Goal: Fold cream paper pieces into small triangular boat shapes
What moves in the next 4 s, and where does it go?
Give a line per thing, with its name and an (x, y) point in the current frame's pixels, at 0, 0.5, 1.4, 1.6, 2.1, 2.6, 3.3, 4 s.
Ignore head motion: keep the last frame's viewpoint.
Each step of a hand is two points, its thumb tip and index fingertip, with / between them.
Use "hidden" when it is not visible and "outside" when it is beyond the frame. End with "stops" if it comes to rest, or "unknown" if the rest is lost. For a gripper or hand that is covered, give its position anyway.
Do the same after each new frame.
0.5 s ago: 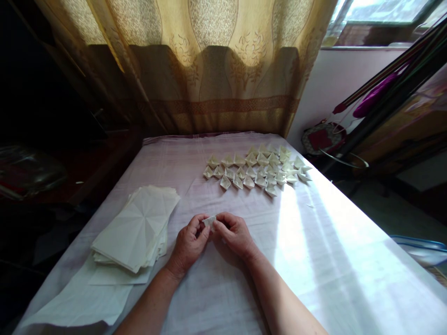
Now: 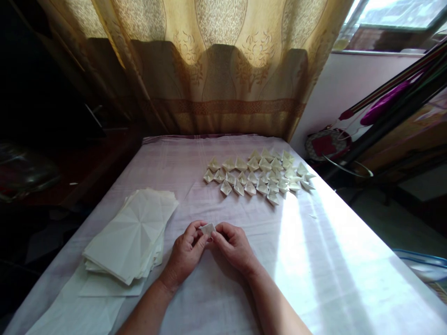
left hand: (208, 235)/(207, 226) (207, 235)/(207, 235) (210, 238)/(210, 236) (210, 238)/(210, 235) (204, 232)/(203, 234) (206, 234)/(205, 233) (208, 242)/(208, 246) (203, 234)/(204, 242)

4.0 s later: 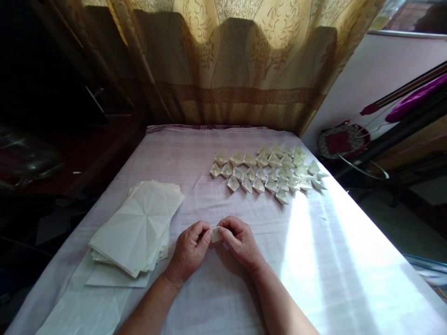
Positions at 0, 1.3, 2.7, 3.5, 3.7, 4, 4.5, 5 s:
left hand: (210, 231)/(209, 239) (212, 231)/(212, 237) (210, 234)/(214, 230) (210, 232)/(212, 234) (211, 232)/(213, 230) stops
right hand: (222, 228)/(219, 234) (217, 230)/(218, 237) (229, 224)/(223, 220) (225, 232)/(221, 233) (220, 237)/(217, 230) (218, 234)/(215, 227) (220, 230)/(214, 228) (222, 227)/(214, 226)

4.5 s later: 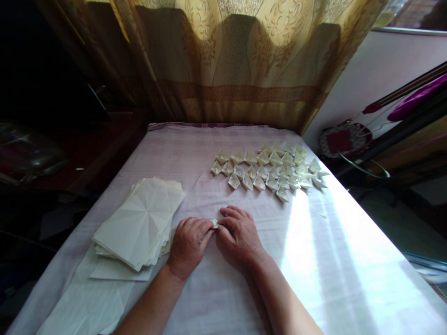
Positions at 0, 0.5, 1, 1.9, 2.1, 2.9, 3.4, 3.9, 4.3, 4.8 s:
left hand: (213, 227)/(214, 228) (213, 228)/(214, 228) (212, 230)/(216, 226) (214, 232)/(217, 228) (214, 232)/(217, 227) (214, 229)/(214, 222) (212, 231)/(216, 228) (212, 232)/(216, 228) (212, 224)/(212, 225) (211, 222)/(212, 214)
right hand: (221, 226)/(215, 225) (223, 224)/(215, 223) (225, 220)/(217, 223) (228, 233)/(217, 225) (226, 233)/(217, 225) (219, 221)/(217, 222) (223, 225)/(223, 217) (225, 229)/(221, 217) (222, 223)/(221, 211) (223, 222)/(220, 217)

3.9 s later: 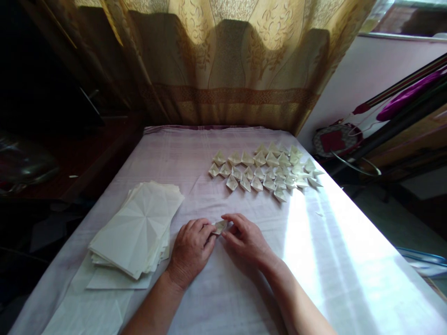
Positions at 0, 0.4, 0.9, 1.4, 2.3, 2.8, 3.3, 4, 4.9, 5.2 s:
left hand: (212, 235)/(216, 231) (211, 228)/(212, 228) (211, 225)/(211, 217) (212, 229)/(214, 224) (217, 236)/(218, 229) (216, 232)/(214, 226) (215, 230)/(215, 224) (219, 231)/(216, 232) (214, 219)/(213, 223) (209, 224)/(211, 219)
right hand: (225, 232)/(220, 219) (222, 225)/(220, 213) (222, 224)/(220, 220) (222, 229)/(216, 226) (222, 232)/(221, 235) (221, 234)/(217, 234) (222, 231)/(218, 222) (221, 229)/(221, 236) (225, 225)/(221, 227) (227, 223)/(226, 219)

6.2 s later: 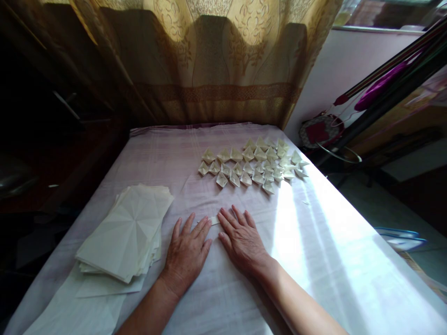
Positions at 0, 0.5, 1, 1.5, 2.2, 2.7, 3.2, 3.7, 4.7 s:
left hand: (209, 238)/(212, 222) (209, 238)/(213, 222) (205, 243)/(208, 226) (204, 239)/(211, 227) (207, 238)/(209, 226) (205, 226)/(206, 224) (208, 227)/(212, 228) (210, 228)/(216, 225) (207, 224)/(208, 215)
right hand: (219, 233)/(216, 215) (218, 235)/(215, 214) (212, 241)/(212, 220) (211, 242)/(211, 220) (208, 244)/(208, 223) (222, 231)/(217, 220) (227, 224)/(222, 219) (224, 229)/(218, 226) (216, 222)/(211, 224)

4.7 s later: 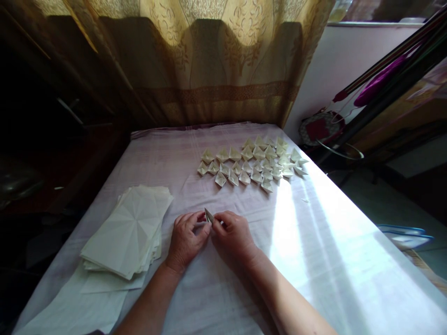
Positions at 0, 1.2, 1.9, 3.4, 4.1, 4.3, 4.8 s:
cream folded paper boat: (209, 218) (208, 220) (211, 224) (228, 207) (261, 196) stops
left hand: (206, 222)/(207, 213) (203, 223)/(203, 231) (203, 225)/(203, 233) (198, 217)/(201, 217) stops
right hand: (215, 220)/(210, 222) (213, 224)/(211, 232) (219, 223)/(218, 229) (233, 216)/(231, 219) (260, 194)/(258, 194) stops

